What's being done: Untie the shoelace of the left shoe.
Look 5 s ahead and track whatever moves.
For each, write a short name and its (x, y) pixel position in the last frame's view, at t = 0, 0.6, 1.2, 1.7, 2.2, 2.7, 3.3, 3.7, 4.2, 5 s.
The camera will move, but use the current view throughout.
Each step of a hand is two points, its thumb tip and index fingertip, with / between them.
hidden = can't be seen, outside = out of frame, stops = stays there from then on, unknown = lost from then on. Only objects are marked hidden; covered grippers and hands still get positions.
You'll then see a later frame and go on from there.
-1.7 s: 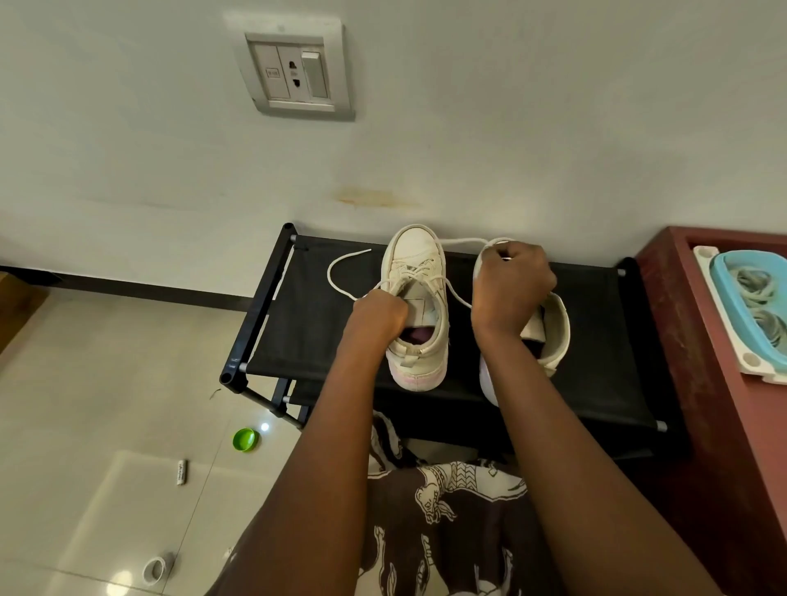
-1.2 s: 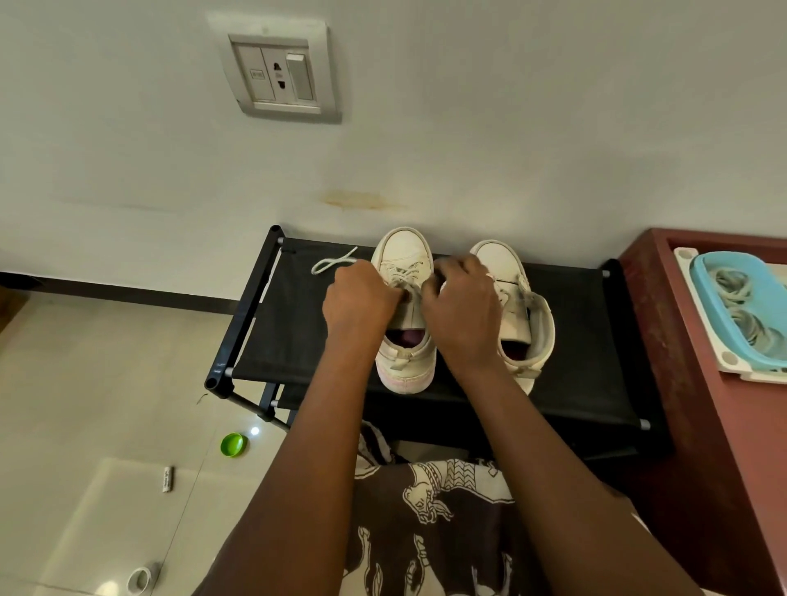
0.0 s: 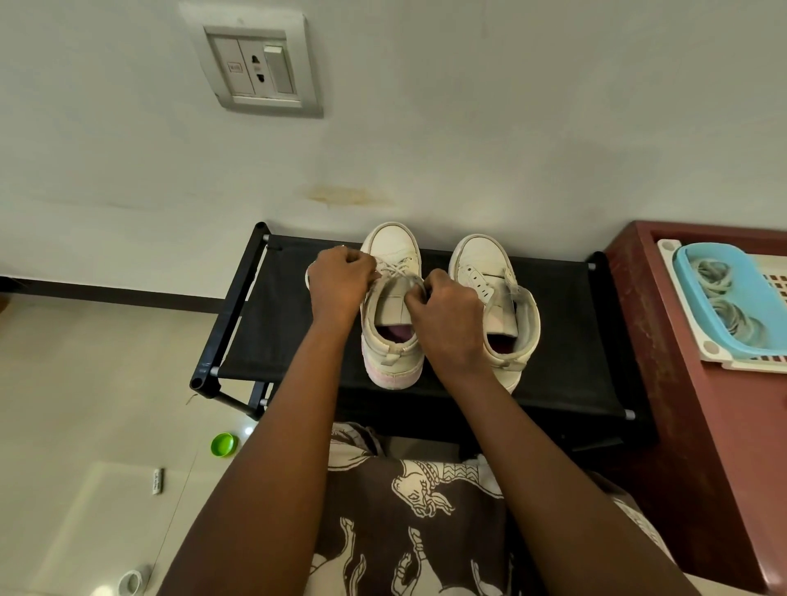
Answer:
white shoelace: (389, 269) (393, 271) (392, 271) (375, 268) (396, 272) (364, 267) (385, 269) (358, 269) (384, 268) (386, 266)
left hand: (369, 262)/(379, 268) (379, 260)/(387, 257) (373, 267)/(390, 256) (327, 253)/(350, 246) (388, 261)/(394, 256) (307, 256)/(329, 250) (356, 255)/(374, 256) (317, 268)/(321, 255) (380, 276)/(357, 303) (361, 273)/(353, 297)
right hand: (415, 279)/(425, 284) (413, 279)/(422, 280) (413, 283)/(422, 286) (411, 281)/(422, 279) (413, 289)/(422, 288) (411, 289)/(421, 286) (410, 289)/(421, 286) (404, 275)/(418, 282) (394, 263)/(385, 258) (403, 262)/(403, 251)

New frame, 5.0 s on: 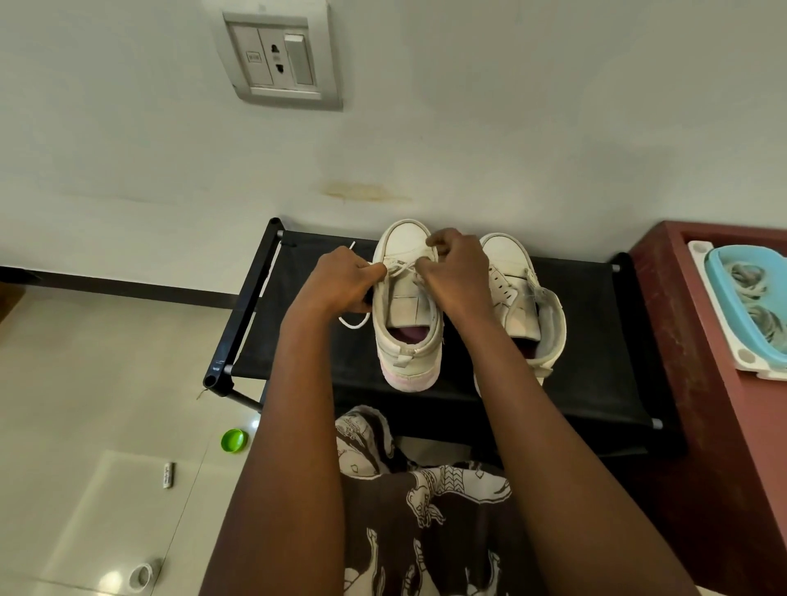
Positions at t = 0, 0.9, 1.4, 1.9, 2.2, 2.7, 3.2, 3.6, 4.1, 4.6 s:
left hand: (379, 272)/(371, 297) (383, 270)/(379, 293) (384, 269)/(378, 291) (383, 271)/(375, 294) (382, 270)/(376, 294) (383, 271)/(377, 293) (400, 254)/(406, 252) (410, 265)/(408, 267) (387, 261)/(394, 261) (415, 261)/(412, 258)
right hand: (422, 262)/(422, 249) (400, 271)/(402, 264) (443, 249)/(442, 235) (436, 255)/(429, 254) (399, 269)/(401, 259) (471, 242)/(465, 247) (429, 279)/(437, 277) stops

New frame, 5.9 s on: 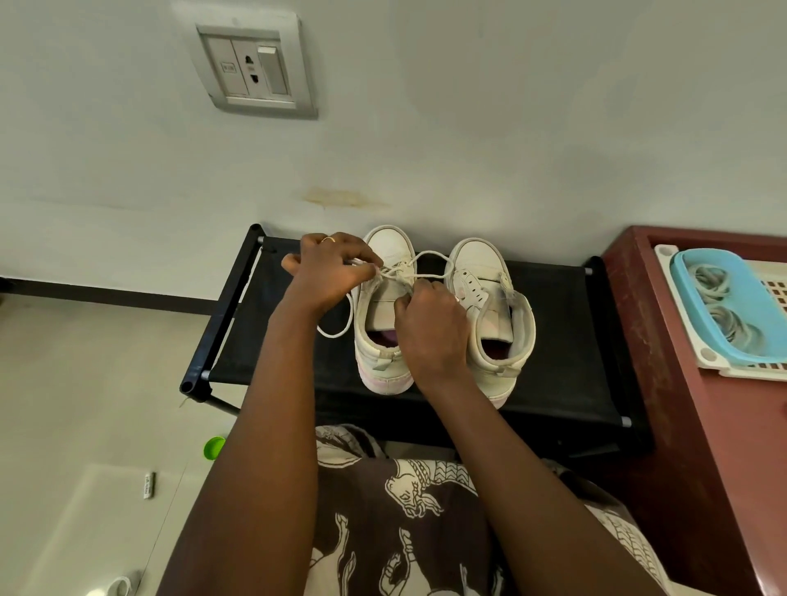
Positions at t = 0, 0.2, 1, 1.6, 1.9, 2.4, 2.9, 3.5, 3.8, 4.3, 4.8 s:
white shoelace: (391, 269) (390, 269) (384, 271) (356, 271) (387, 272) (363, 269) (373, 271) (348, 277) (377, 270) (370, 272) (375, 266)
left hand: (375, 264)/(383, 265) (376, 264)/(374, 266) (369, 267)/(369, 269) (305, 250)/(312, 245) (376, 264)/(381, 266) (322, 254)/(337, 243) (344, 263)/(356, 263) (318, 269)/(324, 256) (387, 283)/(366, 296) (357, 285)/(353, 298) (357, 285)/(358, 295)
right hand: (408, 289)/(415, 287) (409, 288)/(416, 288) (409, 288)/(415, 285) (407, 288)/(414, 288) (407, 288)/(415, 287) (408, 286)/(413, 286) (407, 286)/(414, 284) (393, 247)/(406, 267) (396, 263)/(386, 260) (387, 264)/(386, 268) (383, 259)/(384, 250)

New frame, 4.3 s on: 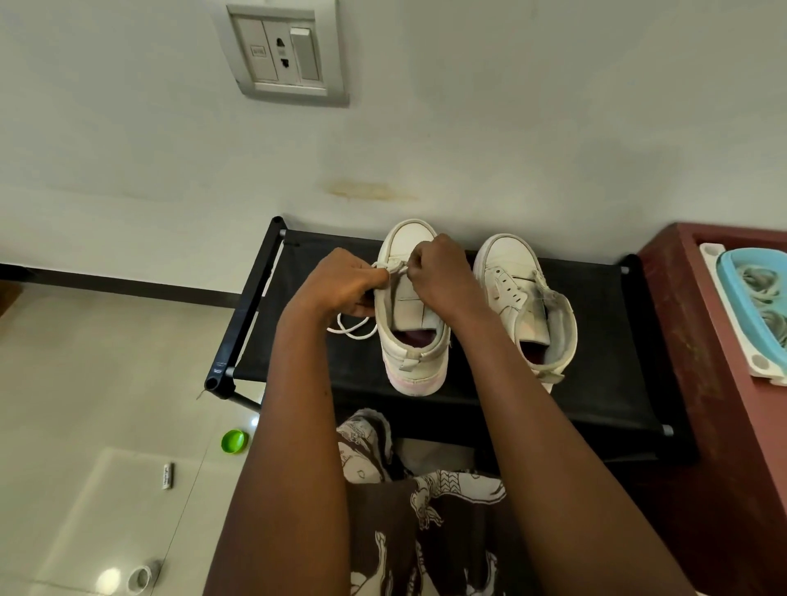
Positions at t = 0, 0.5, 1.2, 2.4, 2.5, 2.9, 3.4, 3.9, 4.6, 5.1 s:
white shoelace: (398, 268) (404, 262) (411, 265) (415, 264) (423, 263) (407, 265) (408, 265) (427, 265) (417, 266) (412, 262)
left hand: (387, 282)/(383, 295) (387, 282)/(388, 293) (387, 282)/(389, 292) (386, 283)/(387, 294) (387, 283)/(388, 293) (388, 283)/(388, 293) (389, 284)/(386, 294) (401, 250)/(387, 271) (412, 262)/(414, 257) (383, 265)/(399, 265)
right hand: (417, 260)/(414, 264) (414, 255)/(414, 245) (437, 248)/(438, 245) (449, 247)/(452, 249) (472, 243)/(473, 251) (422, 256)/(423, 248) (432, 260)/(434, 266) (469, 274)/(465, 261) (433, 277)/(436, 275) (433, 278)/(436, 279)

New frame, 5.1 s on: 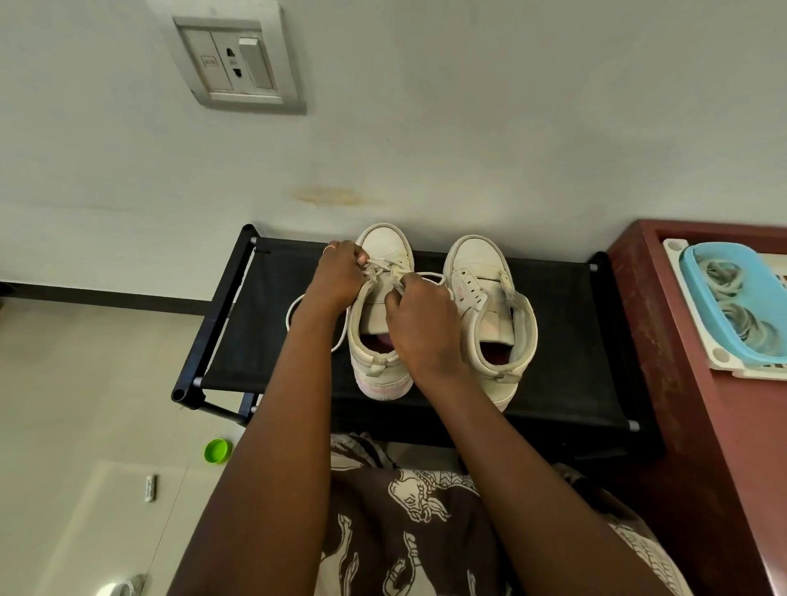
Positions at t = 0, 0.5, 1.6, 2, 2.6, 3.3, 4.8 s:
white shoelace: (378, 265) (380, 265) (385, 267) (356, 266) (370, 267) (381, 268) (341, 267)
left hand: (349, 270)/(364, 269) (369, 260)/(372, 258) (376, 255)/(377, 259) (306, 248)/(316, 238) (349, 253)/(359, 255) (367, 257)/(372, 259) (281, 254)/(301, 243)

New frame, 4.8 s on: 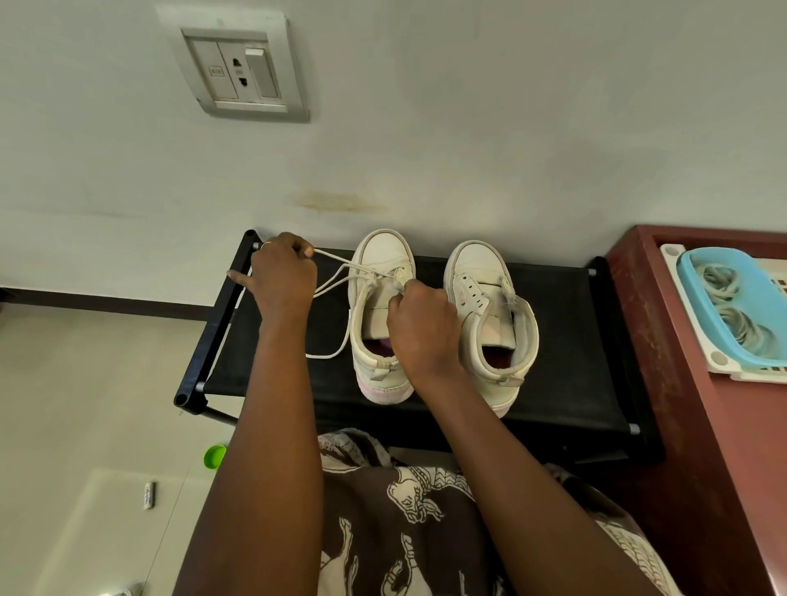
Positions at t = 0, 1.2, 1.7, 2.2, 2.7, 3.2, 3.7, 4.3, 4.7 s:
white shoelace: (344, 273) (341, 282) (387, 271) (362, 279) (377, 268) (361, 277) (390, 268) (367, 273) (380, 270)
left hand: (285, 260)/(304, 249) (311, 263)/(321, 265) (381, 278)/(368, 293) (363, 296)/(358, 305) (354, 297)/(362, 300) stops
right hand: (405, 286)/(406, 293) (389, 285)/(404, 293) (408, 251)/(397, 247) (380, 271)/(373, 271) (416, 254)/(414, 263) (371, 276)/(381, 266) (465, 247)/(466, 246) (384, 263)/(398, 254) (437, 244)/(435, 235)

